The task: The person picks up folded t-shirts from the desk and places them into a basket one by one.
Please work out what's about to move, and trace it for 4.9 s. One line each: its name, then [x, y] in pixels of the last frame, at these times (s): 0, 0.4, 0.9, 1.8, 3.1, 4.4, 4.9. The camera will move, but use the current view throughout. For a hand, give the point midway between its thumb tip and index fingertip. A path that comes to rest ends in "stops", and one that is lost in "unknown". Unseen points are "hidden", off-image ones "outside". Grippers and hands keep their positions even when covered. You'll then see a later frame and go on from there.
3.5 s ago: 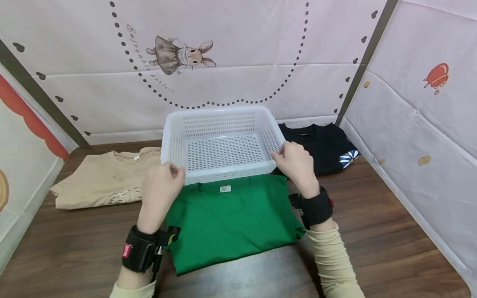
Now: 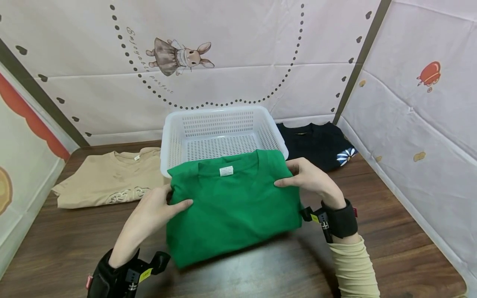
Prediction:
green folded t-shirt: [234, 204] [233, 190] [229, 179] [223, 150] [222, 129] [221, 144] [220, 150]
left hand: [179, 197] [178, 182] [172, 168] [166, 137] [170, 117] [175, 139] [173, 132]
right hand: [265, 181] [266, 168] [266, 161] [262, 134] [253, 115] [247, 131] [247, 141]

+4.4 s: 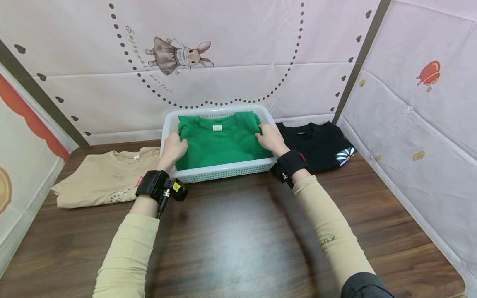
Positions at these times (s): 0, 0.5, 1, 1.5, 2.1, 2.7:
beige folded t-shirt: [114, 177] [114, 177] [114, 177] [115, 177] [116, 191] [117, 209]
left hand: [175, 138] [173, 132] [147, 139] [152, 164] [154, 177] [160, 194]
right hand: [247, 131] [247, 141] [231, 156] [233, 168] stops

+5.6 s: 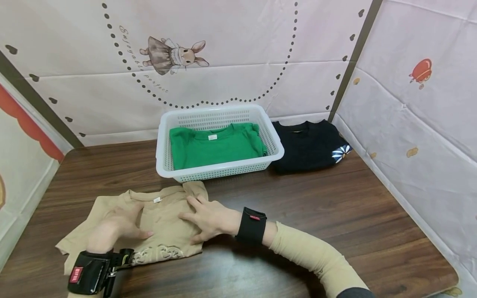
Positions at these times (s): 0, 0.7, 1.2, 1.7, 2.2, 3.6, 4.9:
beige folded t-shirt: [142, 225] [158, 222] [172, 221] [186, 218] [200, 215] [226, 210] [226, 215]
left hand: [141, 217] [157, 215] [167, 214] [171, 212] [179, 216] [166, 204] [182, 208]
right hand: [177, 227] [193, 225] [204, 223] [218, 219] [232, 216] [263, 187] [249, 193]

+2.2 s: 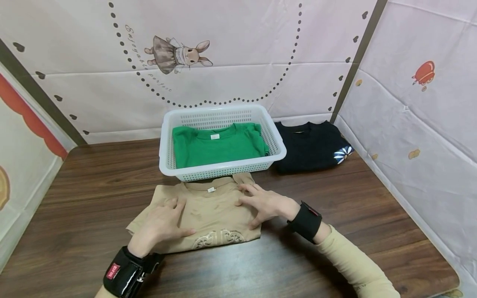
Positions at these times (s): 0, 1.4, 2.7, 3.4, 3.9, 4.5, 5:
beige folded t-shirt: [202, 214] [228, 209] [228, 214] [228, 202] [227, 187] [226, 173] [221, 156]
left hand: [182, 214] [169, 202] [185, 206] [181, 198] [177, 186] [174, 173] [167, 152]
right hand: [234, 215] [265, 187] [251, 193] [258, 183] [261, 172] [263, 159] [260, 141]

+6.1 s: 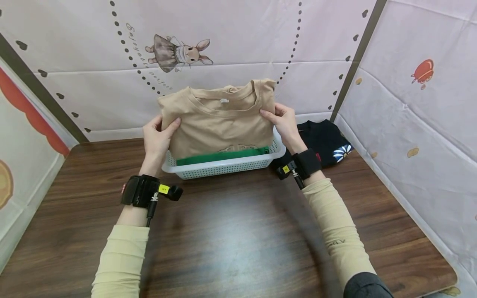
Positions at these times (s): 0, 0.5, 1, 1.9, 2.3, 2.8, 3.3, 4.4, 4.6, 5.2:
beige folded t-shirt: [219, 122] [221, 135] [221, 139] stops
black folded t-shirt with flower print: [315, 144] [315, 144] [315, 144] [315, 144] [315, 144] [310, 145] [313, 156] [314, 175] [313, 177] [309, 180]
left hand: [170, 117] [176, 134] [175, 129] [181, 131] [207, 158] [208, 164] [207, 164] [208, 164] [208, 164] [233, 167]
right hand: [251, 109] [246, 123] [244, 128] [252, 134] [274, 126] [272, 147] [273, 161] [278, 184] [279, 188] [285, 176]

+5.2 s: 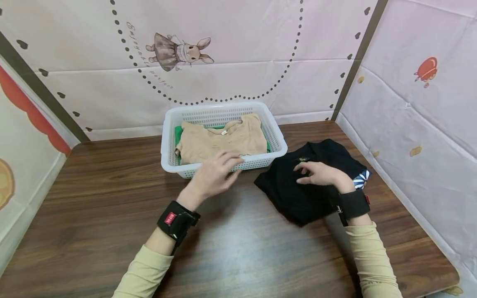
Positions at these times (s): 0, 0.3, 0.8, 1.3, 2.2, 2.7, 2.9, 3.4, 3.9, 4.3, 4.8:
black folded t-shirt with flower print: [310, 180] [311, 180] [310, 180] [309, 180] [300, 190] [299, 194] [299, 194] [298, 194] [293, 196] [289, 198] [280, 200]
left hand: [234, 166] [270, 185] [285, 195] [283, 198] [267, 206] [247, 187] [246, 185] [264, 189] [261, 196] [256, 197] [247, 198]
right hand: [286, 176] [304, 162] [322, 165] [321, 167] [318, 178] [318, 176] [321, 171] [313, 176] [309, 179] [305, 180] [297, 182]

